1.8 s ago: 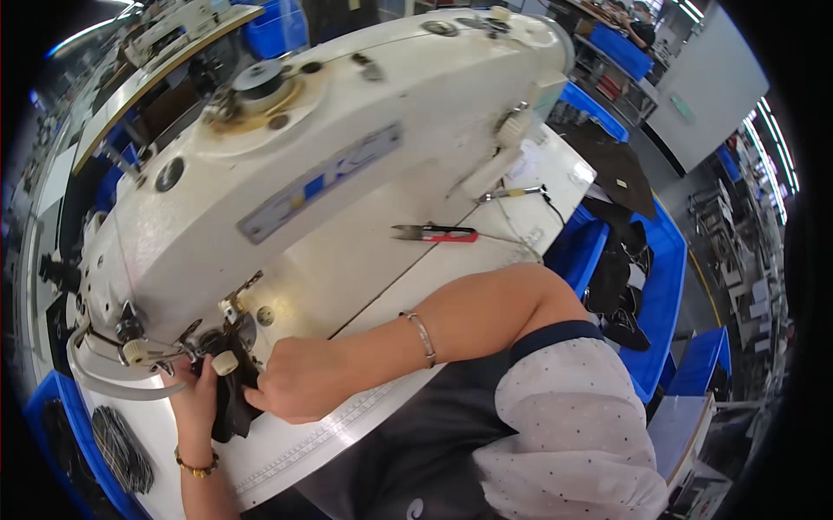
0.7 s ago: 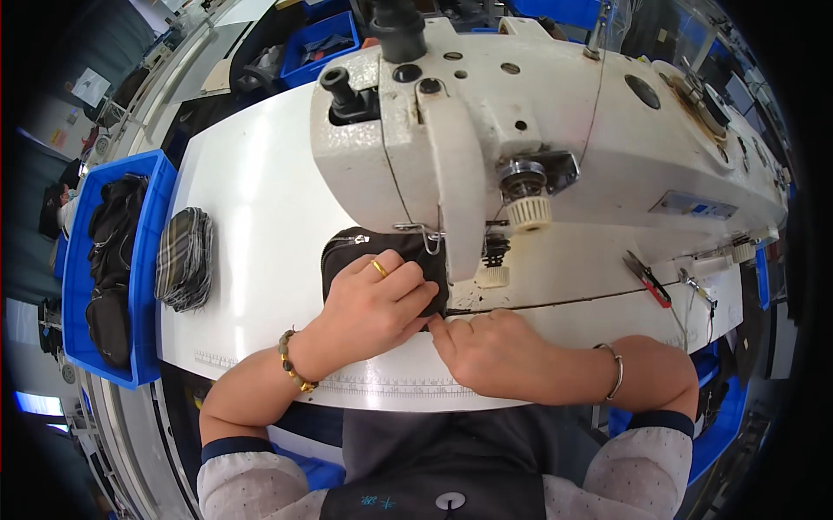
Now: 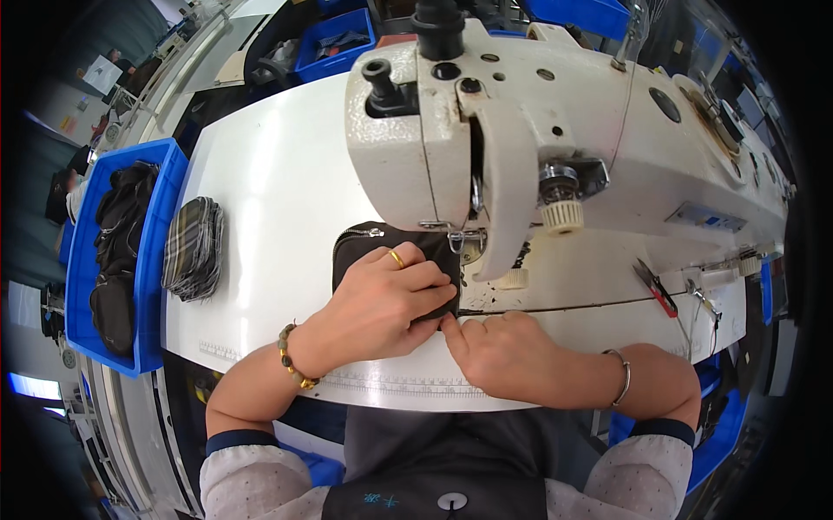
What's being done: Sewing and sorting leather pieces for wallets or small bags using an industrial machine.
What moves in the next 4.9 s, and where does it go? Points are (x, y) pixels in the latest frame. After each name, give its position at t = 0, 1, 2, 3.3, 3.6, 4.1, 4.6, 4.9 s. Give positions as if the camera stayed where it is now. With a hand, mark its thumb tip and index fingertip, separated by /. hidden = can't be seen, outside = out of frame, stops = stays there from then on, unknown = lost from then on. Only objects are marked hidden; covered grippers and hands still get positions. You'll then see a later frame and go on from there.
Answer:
dark brown zippered pouch: (396, 269) (397, 244) (399, 249) (398, 246) (396, 247) (397, 247) (395, 227) (393, 223)
left hand: (431, 316)/(449, 294) (441, 290)/(455, 257) (423, 269)/(432, 241) (447, 273)/(450, 247) (441, 275)/(445, 261) (440, 285)/(444, 271) (440, 261)/(442, 245) (444, 254)/(446, 235)
right hand: (470, 347)/(452, 319) (475, 302)/(463, 284) (478, 257)/(482, 259) (477, 279)/(486, 282) (478, 299)/(481, 294) (467, 319)/(456, 297) (472, 291)/(458, 261) (472, 280)/(460, 260)

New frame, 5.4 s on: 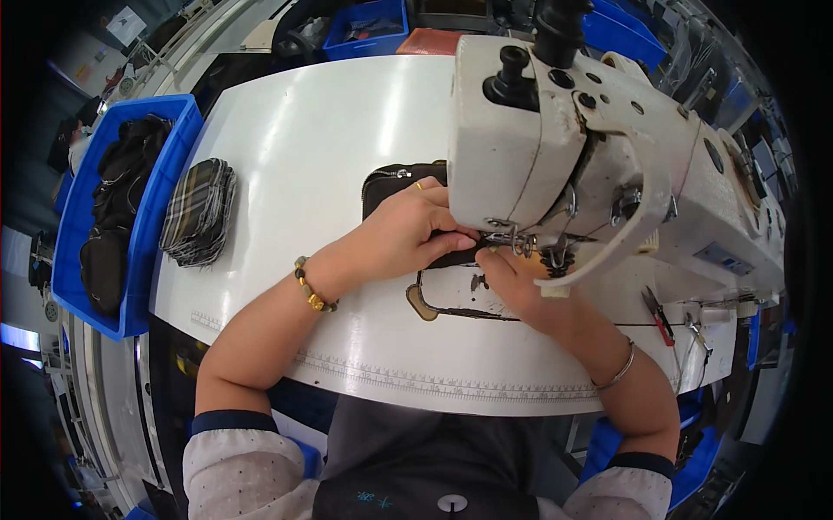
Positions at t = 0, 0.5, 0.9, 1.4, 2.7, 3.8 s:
dark brown zippered pouch: (422, 214) (422, 215) (414, 221) (413, 243) (429, 271) (437, 261)
left hand: (467, 253)/(472, 238) (460, 254)/(469, 239) (464, 251)/(470, 235) (464, 248)/(469, 236) (455, 328)/(480, 273) (416, 288)/(462, 269)
right hand: (501, 266)/(487, 251) (503, 291)/(484, 266) (501, 265)/(497, 263) (509, 281)/(498, 266) (500, 322)/(485, 291) (712, 329)/(739, 322)

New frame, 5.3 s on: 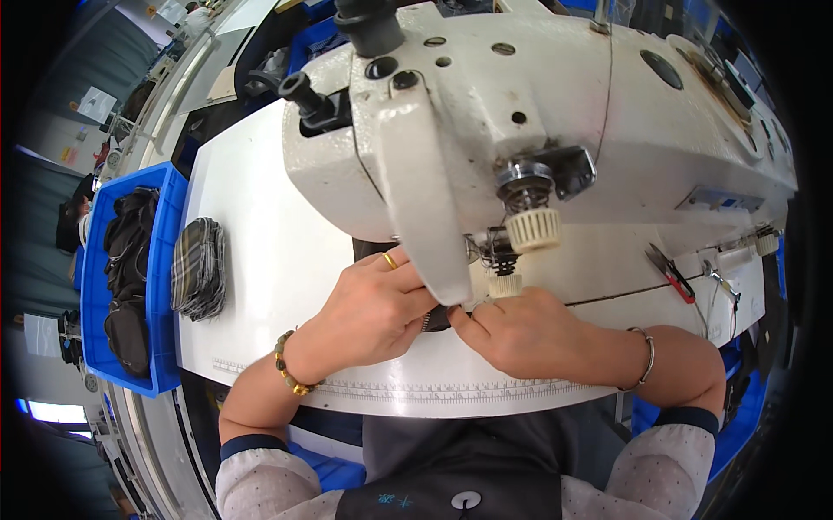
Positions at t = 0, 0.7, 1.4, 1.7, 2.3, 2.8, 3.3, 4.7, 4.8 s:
dark brown zippered pouch: (406, 277) (403, 249) (405, 250) (401, 233) (393, 225) (389, 238) (391, 226) (391, 216) (390, 216)
left hand: (416, 309)/(442, 290) (430, 284)/(447, 269) (422, 305)/(449, 286) (425, 282)/(448, 263) (410, 287)/(406, 284) (419, 289)/(432, 268) (418, 288)/(435, 265) (372, 263)/(379, 256) (376, 268)/(372, 265)
right hand: (477, 331)/(463, 309) (486, 303)/(461, 278) (480, 321)/(455, 304) (477, 315)/(451, 294) (481, 306)/(449, 282) (481, 297)/(450, 278) (482, 300)/(457, 278) (488, 294)/(445, 272) (481, 296)/(443, 274)

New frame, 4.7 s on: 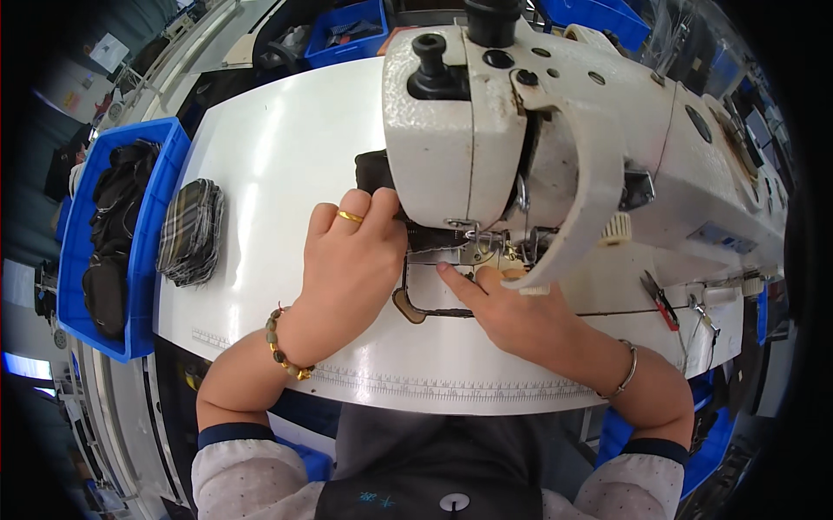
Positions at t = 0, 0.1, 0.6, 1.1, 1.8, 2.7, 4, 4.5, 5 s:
dark brown zippered pouch: (410, 205) (409, 205) (406, 252) (398, 255) (400, 252) (400, 244) (399, 252) (399, 248) (402, 256)
left hand: (384, 249)/(392, 243) (387, 255)/(383, 251) (417, 292)/(420, 277) (426, 300)/(442, 279) (442, 290)/(455, 272) (433, 296)/(430, 286) (442, 294)/(443, 279) (431, 294)/(432, 288) (435, 298)/(441, 284)
right hand: (489, 296)/(452, 268) (483, 297)/(450, 270) (476, 310)/(455, 292) (473, 325)/(458, 304) (490, 306)/(471, 281) (492, 302)/(472, 276) (487, 307)/(465, 285) stops

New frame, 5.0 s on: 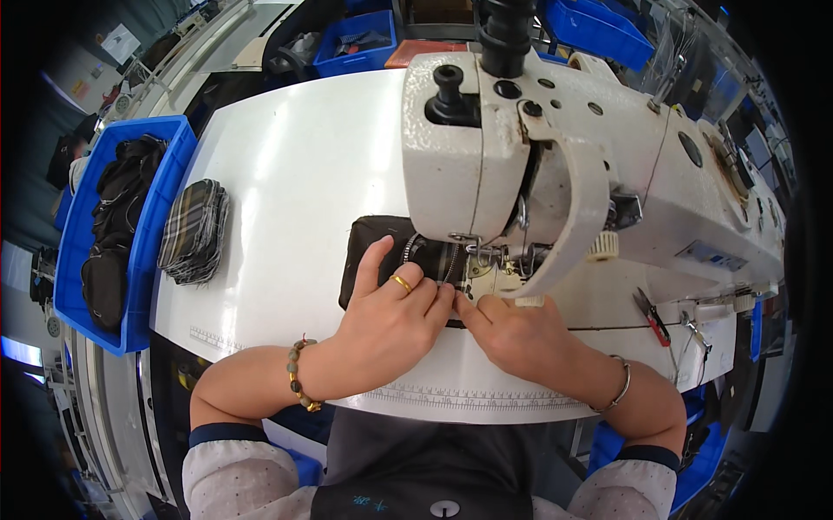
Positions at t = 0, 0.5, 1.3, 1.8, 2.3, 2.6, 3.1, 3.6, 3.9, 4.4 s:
dark brown zippered pouch: (402, 266) (406, 276) (405, 251) (396, 261) (398, 268) (397, 267) (400, 275) (414, 285) (415, 288) (421, 293)
left hand: (433, 308)/(440, 295) (439, 323)/(451, 304) (447, 295)/(456, 271) (428, 277)/(438, 266) (439, 282)/(451, 268) (429, 289)/(457, 268) (439, 286)/(456, 257) (442, 283)/(453, 261) (433, 285)/(443, 265) (440, 298)/(457, 270)
right hand: (480, 322)/(460, 293) (472, 333)/(462, 317) (486, 304)/(467, 281) (485, 306)/(461, 276) (487, 313)/(461, 287) (487, 313)/(461, 285) (485, 299)/(471, 280) (479, 307)/(464, 282) (481, 321)/(462, 287) (481, 323)/(469, 289)

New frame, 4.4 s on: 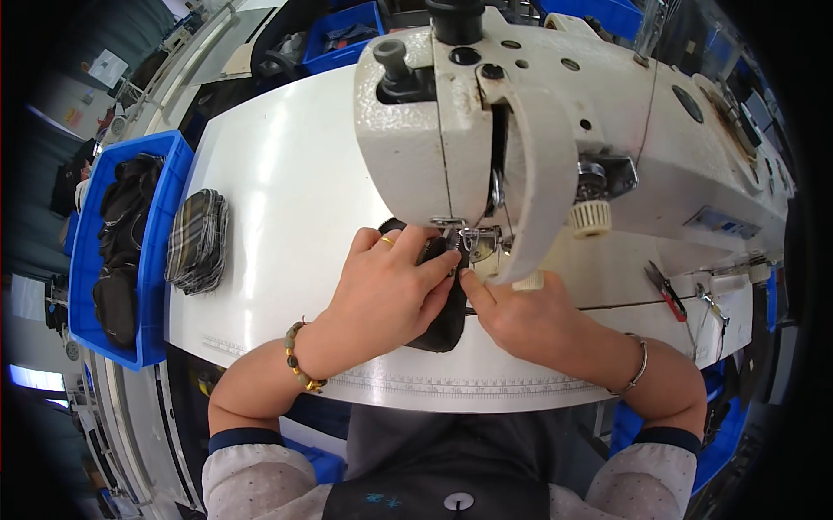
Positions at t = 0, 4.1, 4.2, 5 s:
left hand: (443, 286)/(457, 255) (358, 460)/(355, 452) (371, 461)/(368, 452) (306, 451)/(285, 441)
right hand: (489, 308)/(473, 275) (411, 422)/(392, 417) (405, 420)/(387, 422) (438, 406)/(454, 430)

